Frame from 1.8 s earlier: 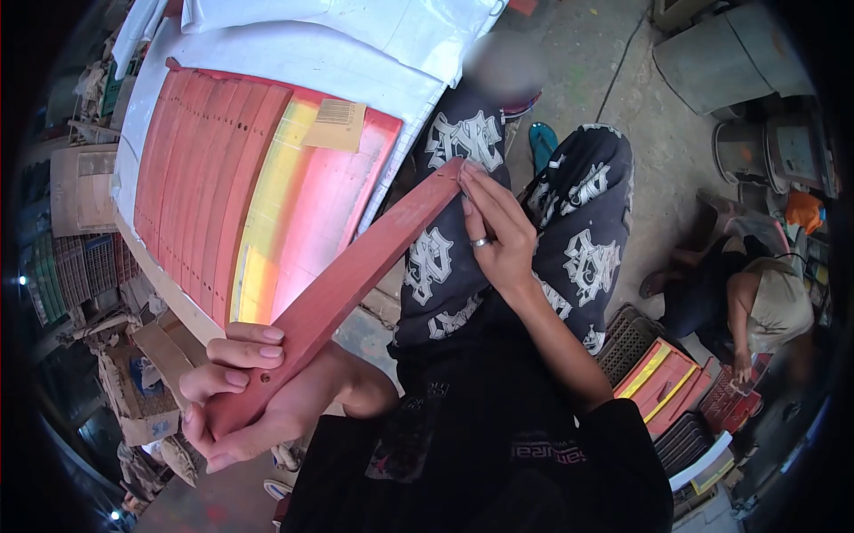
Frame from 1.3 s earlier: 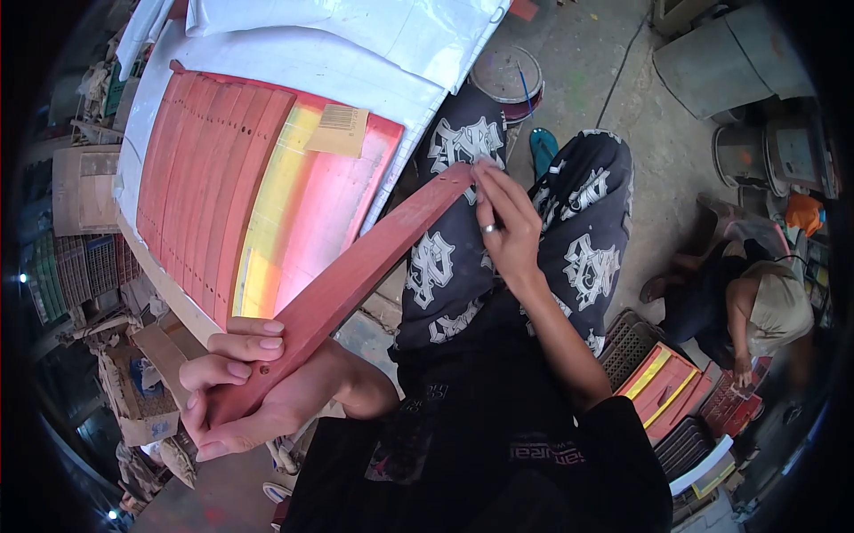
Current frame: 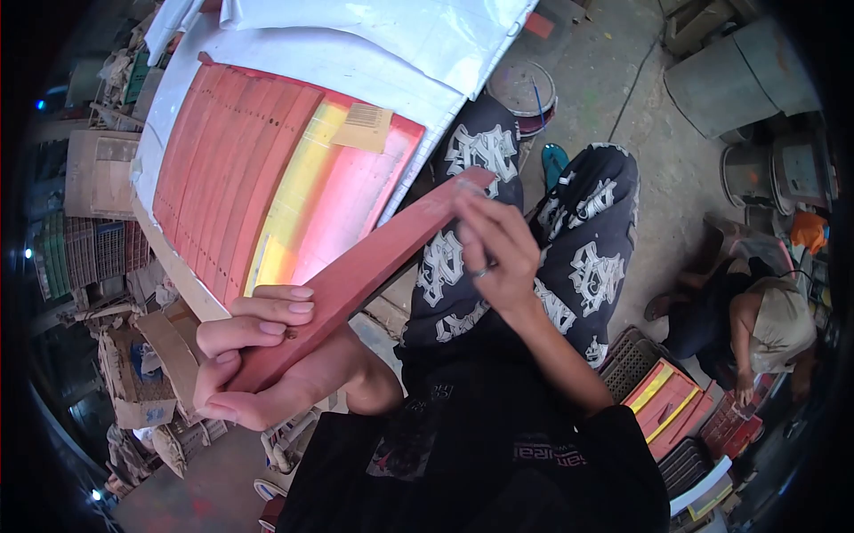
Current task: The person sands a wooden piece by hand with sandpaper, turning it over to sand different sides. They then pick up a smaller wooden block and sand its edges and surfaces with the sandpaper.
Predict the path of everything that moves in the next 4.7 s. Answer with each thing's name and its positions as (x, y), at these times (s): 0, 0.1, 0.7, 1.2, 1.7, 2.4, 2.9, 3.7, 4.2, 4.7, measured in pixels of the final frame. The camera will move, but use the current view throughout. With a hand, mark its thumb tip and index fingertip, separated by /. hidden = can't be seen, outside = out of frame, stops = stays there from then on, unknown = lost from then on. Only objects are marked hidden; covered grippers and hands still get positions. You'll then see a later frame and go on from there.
red wooden slat with two holes: (367, 266) (368, 271) (326, 303) (277, 351) (256, 363) (239, 378) (300, 315) (361, 254) (362, 245) (240, 238)
folded piece of sandpaper: (466, 192) (467, 194) (367, 287) (345, 307) (319, 344) (285, 340) (294, 346) (489, 173) (504, 169) (514, 183)
left hand: (211, 432)/(224, 346) (223, 452)/(223, 355) (246, 482)/(212, 341) (266, 488)/(204, 322) (252, 477)/(198, 314) (244, 464)/(204, 300) (226, 444)/(216, 333) (196, 418)/(205, 333) (311, 268)/(227, 260) (244, 234)/(214, 197)
right hand: (460, 235)/(456, 206) (461, 236)/(457, 208) (389, 342)/(362, 311) (361, 380)/(332, 344) (339, 420)/(307, 384) (320, 419)/(285, 389) (325, 402)/(289, 368) (493, 198)/(489, 176) (512, 184)/(512, 160) (528, 199)/(520, 176)

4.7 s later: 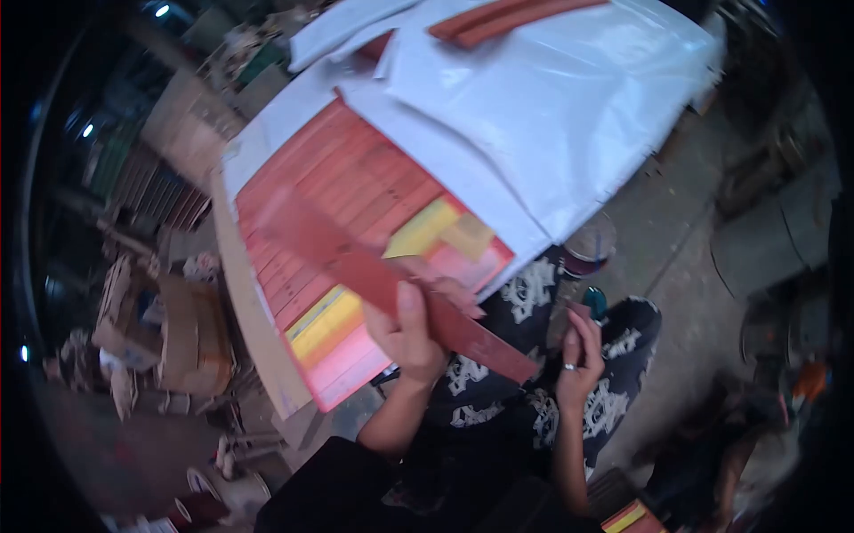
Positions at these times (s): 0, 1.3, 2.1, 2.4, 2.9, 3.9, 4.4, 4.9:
red wooden slat with two holes: (384, 285) (380, 377) (368, 392) (366, 397) (374, 399) (364, 395) (355, 397) (355, 397)
folded piece of sandpaper: (566, 317) (420, 368) (435, 364) (447, 371) (444, 366) (432, 369) (426, 384) (423, 385)
left hand: (397, 285)/(369, 242) (300, 479)/(251, 392) (337, 494)/(260, 397) (362, 471)/(278, 402) (366, 480)/(300, 405) (356, 485)/(294, 396) (387, 471)/(302, 390) (362, 483)/(294, 388)
right hand: (572, 332)/(572, 313) (423, 403)/(410, 383) (414, 402)/(395, 397) (424, 400)/(405, 406) (423, 394)/(423, 395) (423, 391)/(400, 397) (409, 411)/(417, 414) (429, 420)/(423, 415)

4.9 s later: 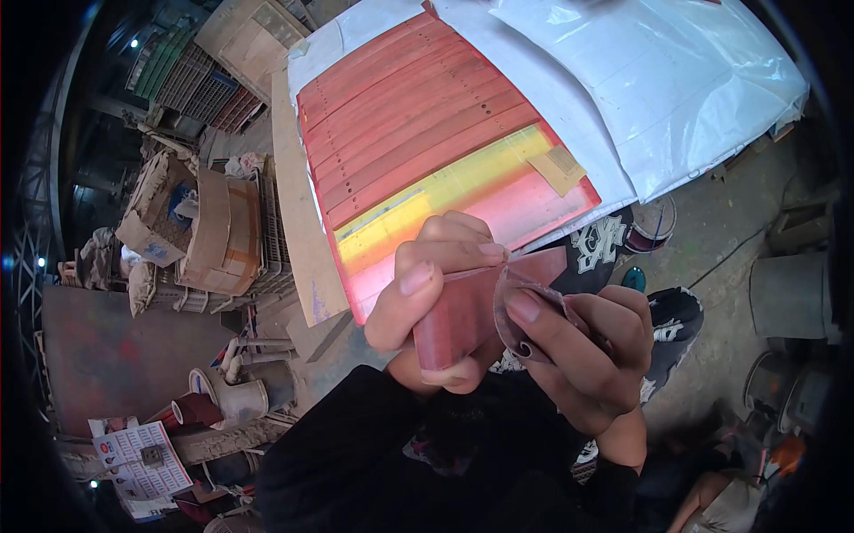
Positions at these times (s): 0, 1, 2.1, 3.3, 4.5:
red wooden slat with two holes: (478, 300) (473, 284) (484, 302) (528, 334) (548, 331)
folded piece of sandpaper: (528, 306) (508, 301) (507, 302) (569, 300) (527, 350)
left hand: (442, 422)/(400, 273) (423, 394)/(382, 251) (365, 396)/(341, 298) (415, 465)/(394, 385) (436, 472)/(448, 409)
right hand: (520, 350)/(526, 342) (511, 344)/(523, 345) (499, 340)/(509, 307) (554, 341)/(570, 307) (541, 373)/(556, 340)

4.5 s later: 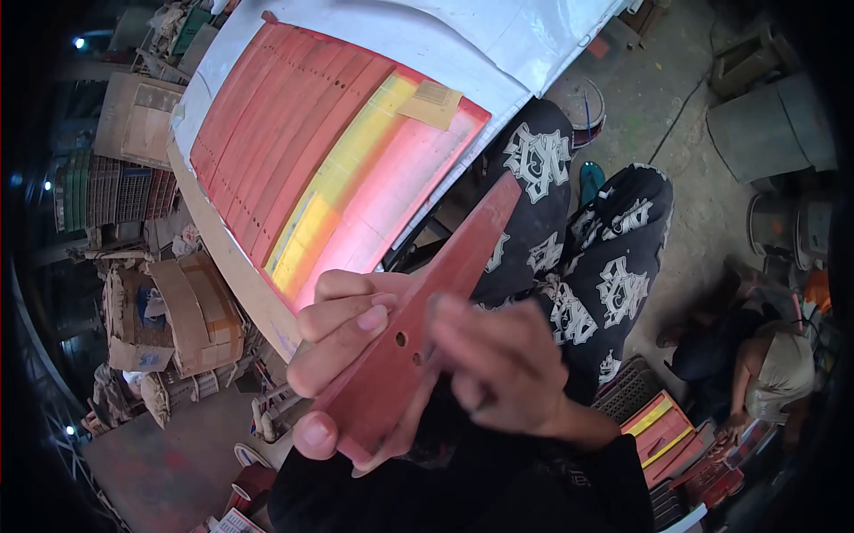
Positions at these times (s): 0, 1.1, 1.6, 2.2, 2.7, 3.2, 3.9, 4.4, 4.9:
red wooden slat with two holes: (424, 300) (432, 319) (432, 308) (429, 299) (426, 296) (425, 303) (407, 293) (394, 285) (362, 281)
folded piece of sandpaper: (438, 320) (461, 250) (485, 227) (451, 240) (498, 215) (476, 253) (488, 225) (432, 281) (366, 325)
left hand: (373, 483)/(295, 437) (388, 484)/(305, 429) (359, 474)/(282, 406) (353, 472)/(281, 402) (353, 467)/(265, 390) (362, 474)/(270, 403) (328, 458)/(237, 360) (319, 442)/(234, 345) (302, 437)/(234, 335)
right hand: (475, 334)/(455, 301) (495, 312)/(472, 250) (499, 284)/(486, 218) (496, 293)/(465, 231) (509, 273)/(496, 214) (505, 304)/(487, 250) (491, 284)/(487, 235) (453, 315)/(443, 271) (386, 347)/(364, 329)

